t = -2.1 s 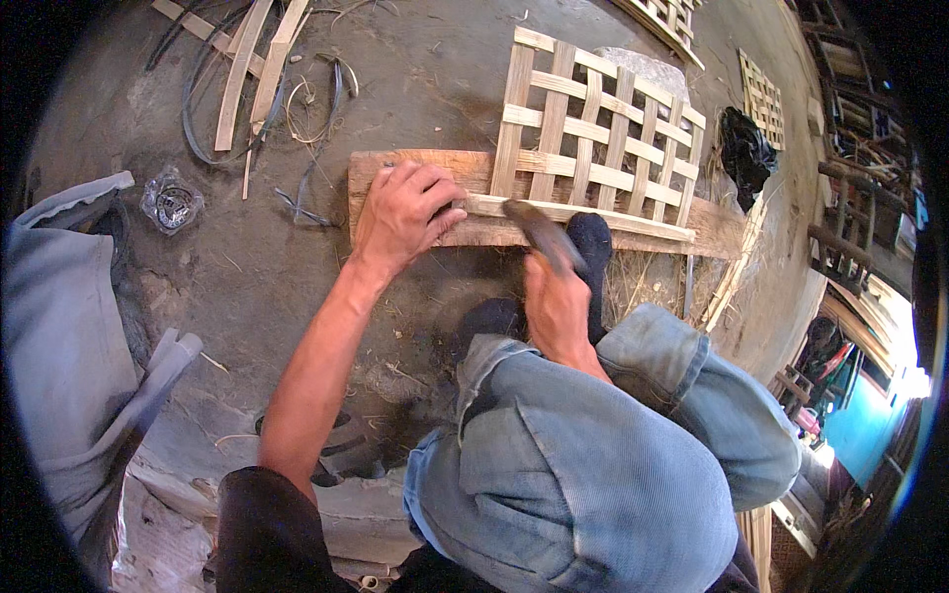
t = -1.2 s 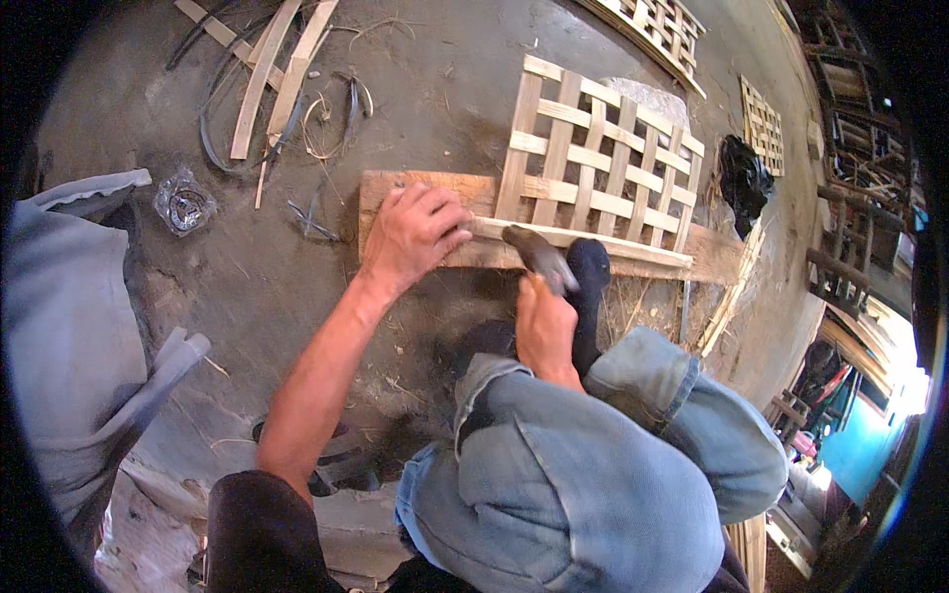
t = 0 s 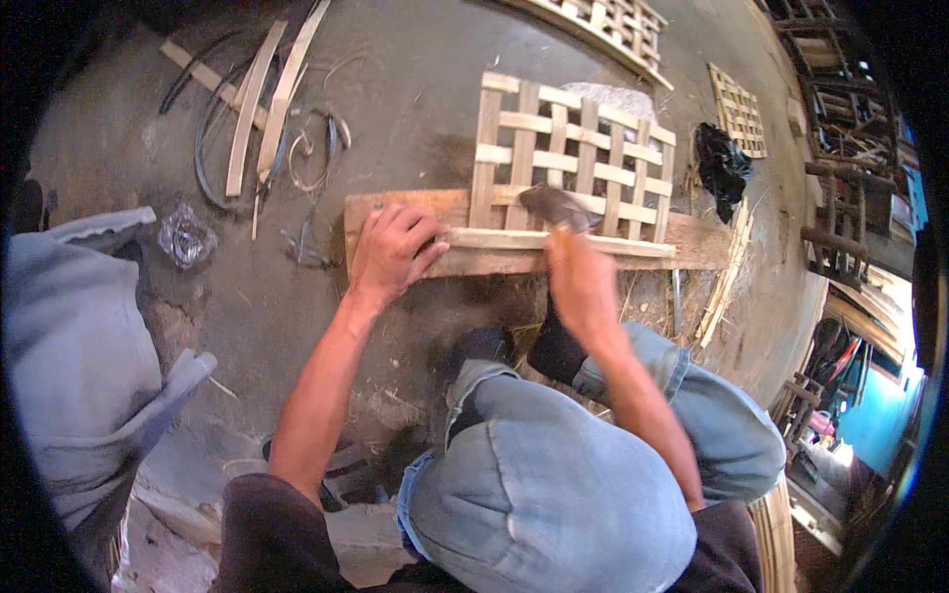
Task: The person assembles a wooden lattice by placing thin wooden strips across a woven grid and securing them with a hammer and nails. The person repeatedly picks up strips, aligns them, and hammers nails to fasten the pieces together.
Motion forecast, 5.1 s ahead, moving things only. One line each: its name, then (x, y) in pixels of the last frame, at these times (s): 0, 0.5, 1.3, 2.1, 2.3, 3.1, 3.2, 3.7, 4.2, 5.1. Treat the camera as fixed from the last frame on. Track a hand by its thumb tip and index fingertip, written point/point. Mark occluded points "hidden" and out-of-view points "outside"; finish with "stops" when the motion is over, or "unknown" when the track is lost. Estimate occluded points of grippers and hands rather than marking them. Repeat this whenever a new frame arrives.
claw hammer with orange and green handle: (560, 225) (700, 321) (649, 357) (649, 357) (649, 357) (649, 357) (649, 357) hidden hidden hidden
small metal nail: hidden hidden hidden hidden hidden (563, 315) (561, 315) (544, 244) (541, 237) (544, 236)
left hand: (440, 248)/(435, 230) (427, 239)/(422, 224) (406, 245)/(404, 223) (415, 245)/(411, 223) (435, 248)/(428, 231) (557, 310)/(554, 303) (553, 310)/(552, 301) (526, 253)/(531, 234) stops
right hand: (550, 243)/(562, 237) (692, 330)/(696, 329) (712, 175)/(712, 174) (718, 173)/(724, 170) (723, 229)/(719, 229) (569, 317)/(576, 308) (566, 314)/(572, 302) (555, 247)/(555, 237) stops

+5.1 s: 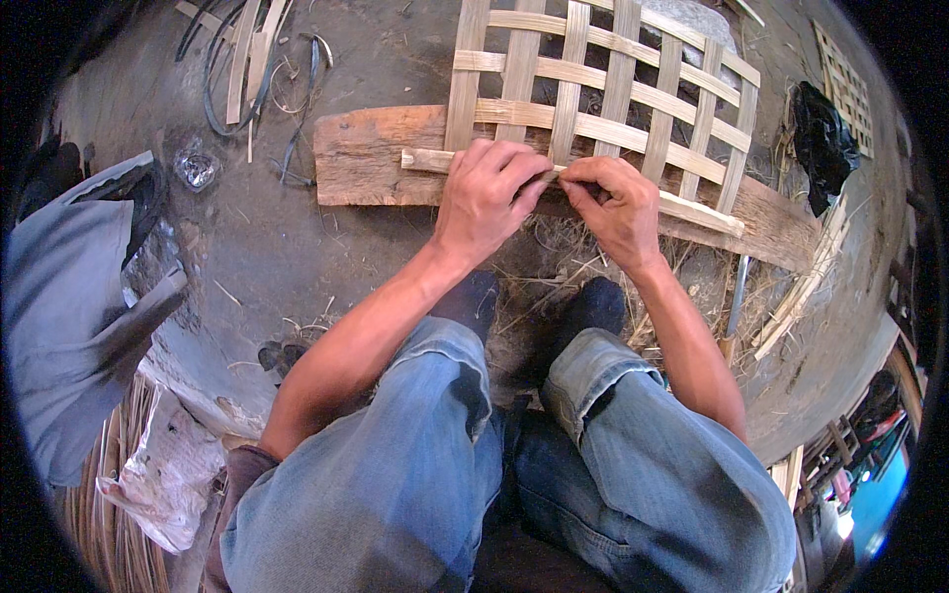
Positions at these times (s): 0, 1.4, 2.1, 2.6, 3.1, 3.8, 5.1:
claw hammer with orange and green handle: hidden (677, 356) (760, 402) hidden (734, 78) (597, 256) (591, 284)
left hand: (538, 186)/(542, 167) (545, 180)/(554, 159) (554, 182)/(563, 160) (560, 183)/(574, 159) (557, 178)/(569, 153) (549, 187)/(569, 157) (528, 194)/(534, 173)
right hand: (569, 187)/(569, 174) (653, 373)/(665, 367) (750, 409)/(742, 407) unknown

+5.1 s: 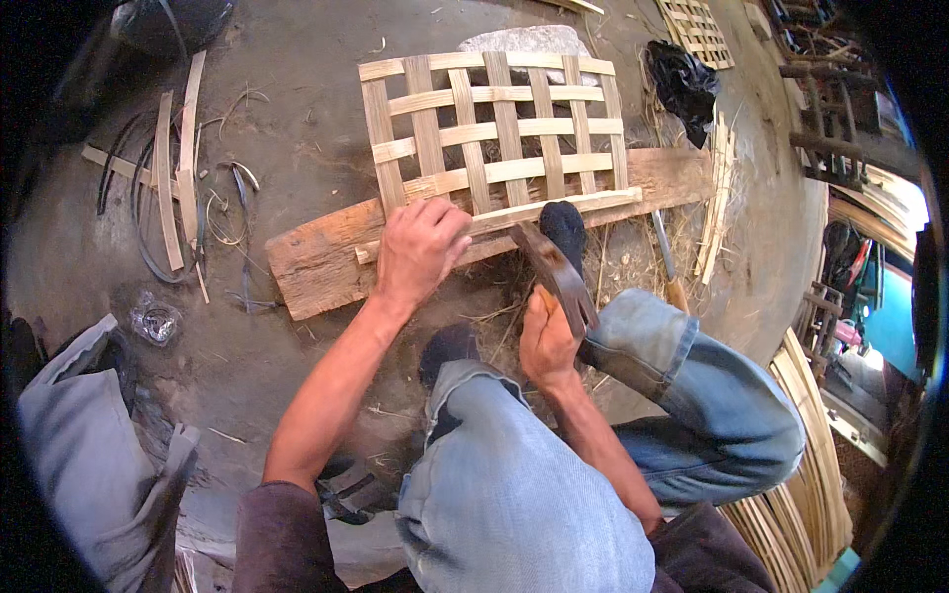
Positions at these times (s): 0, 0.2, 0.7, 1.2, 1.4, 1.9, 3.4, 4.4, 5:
claw hammer with orange and green handle: (550, 292) (548, 291) (538, 274) (538, 269) (517, 266) (518, 251) (640, 293) stops
left hand: (468, 244)/(466, 225) (468, 242)/(465, 226) (465, 238)/(465, 219) (465, 238)/(461, 203) (464, 240)/(461, 203) (466, 237)/(463, 201) (433, 276)/(434, 248) (410, 293)/(398, 272) (416, 291)/(410, 271)
right hand: (522, 287)/(525, 275) (525, 297)/(528, 282) (520, 282)/(521, 279) (521, 282)/(522, 270) (510, 278)/(510, 272) (508, 269)/(516, 262) (656, 220)/(660, 216) (664, 84)/(672, 77) (663, 93)/(664, 82)

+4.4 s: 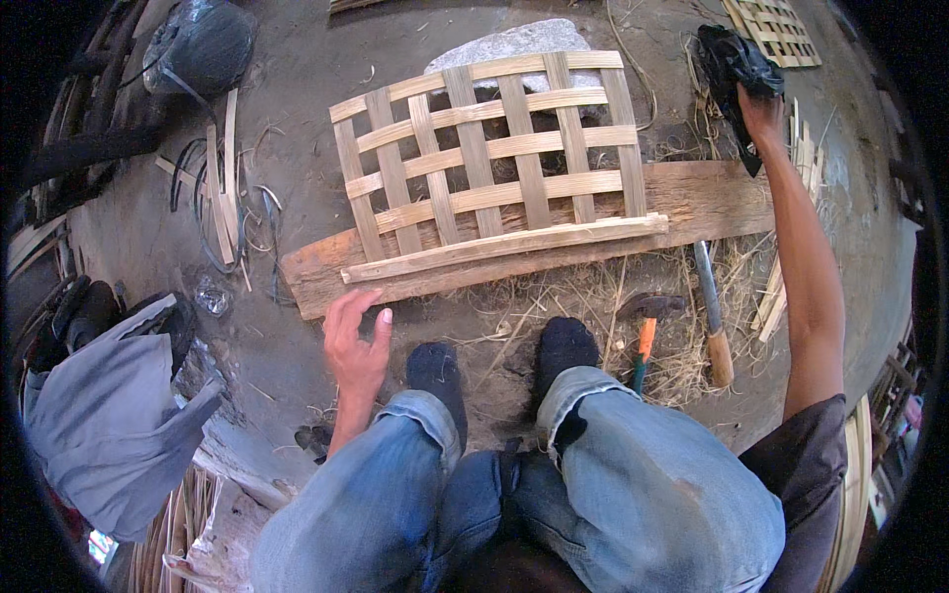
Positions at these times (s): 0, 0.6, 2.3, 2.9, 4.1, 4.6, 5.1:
left hand: (382, 315)/(373, 295) (393, 312)/(387, 294) (489, 317)/(498, 304) (508, 257)/(517, 236) (512, 259)/(519, 237) (528, 251)/(536, 213) (535, 247)/(542, 208)
right hand: (731, 84)/(743, 75) (733, 96)/(735, 82) (559, 248)/(559, 237) (557, 241)/(556, 233) (556, 243)/(557, 236) (561, 250)/(555, 240) (561, 250)/(553, 240)

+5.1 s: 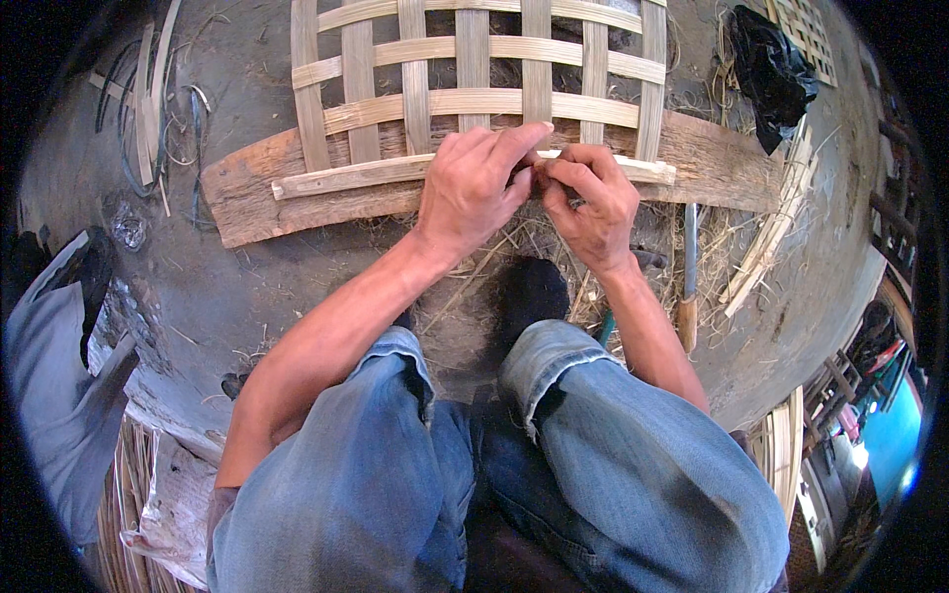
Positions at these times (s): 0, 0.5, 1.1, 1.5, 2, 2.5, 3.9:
claw hammer with orange and green handle: (609, 319) (609, 319) (688, 305) (865, 295) hidden (650, 266) (698, 156)
left hand: (520, 173)/(543, 128) (526, 169)/(546, 129) (538, 164)/(556, 137) (549, 161)/(563, 135) (545, 161)/(560, 138) (551, 170)/(571, 142) (511, 172)/(533, 117)
right hand: (551, 182)/(547, 167) (603, 238)/(615, 223) (674, 321)/(682, 312) (850, 313)/(835, 281) unknown

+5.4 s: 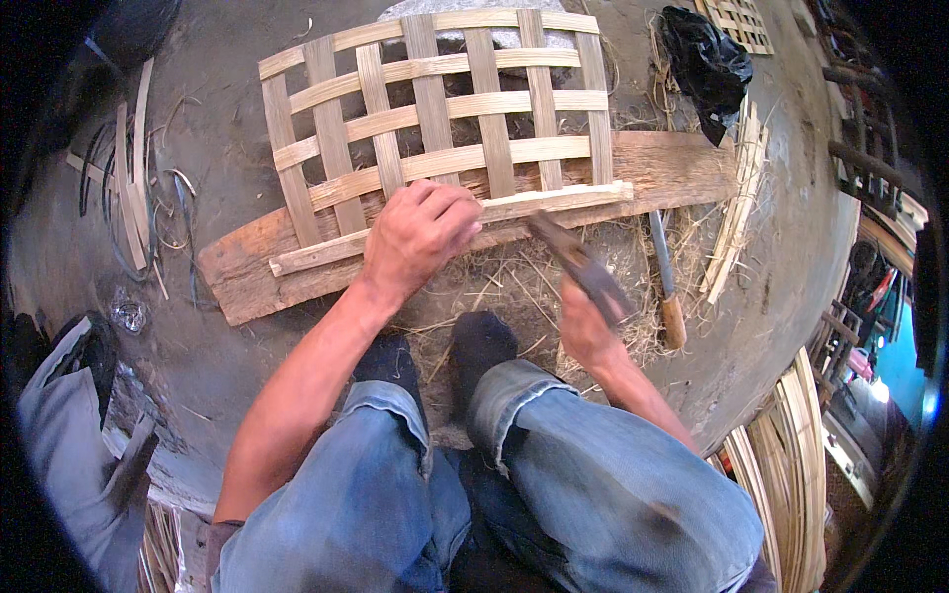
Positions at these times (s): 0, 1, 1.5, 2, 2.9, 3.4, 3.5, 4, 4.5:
claw hammer with orange and green handle: (580, 282) (607, 271) (581, 252) (565, 255) (587, 308) hidden hidden hidden hidden
left hand: (473, 227)/(473, 212) (471, 228)/(470, 212) (471, 226)/(469, 212) (476, 226)/(472, 213) (669, 210)/(681, 190) (670, 501)/(666, 465) (725, 465)/(712, 427) (742, 454)/(736, 420) (744, 455)/(754, 440)
right hand: (557, 285)/(561, 268) (562, 267)/(557, 260) (556, 257)/(556, 251) (544, 253)/(549, 236) (462, 324)/(457, 316) (406, 317)/(403, 310) (421, 314)/(417, 305) (414, 299)/(409, 288) (405, 288)/(397, 275)

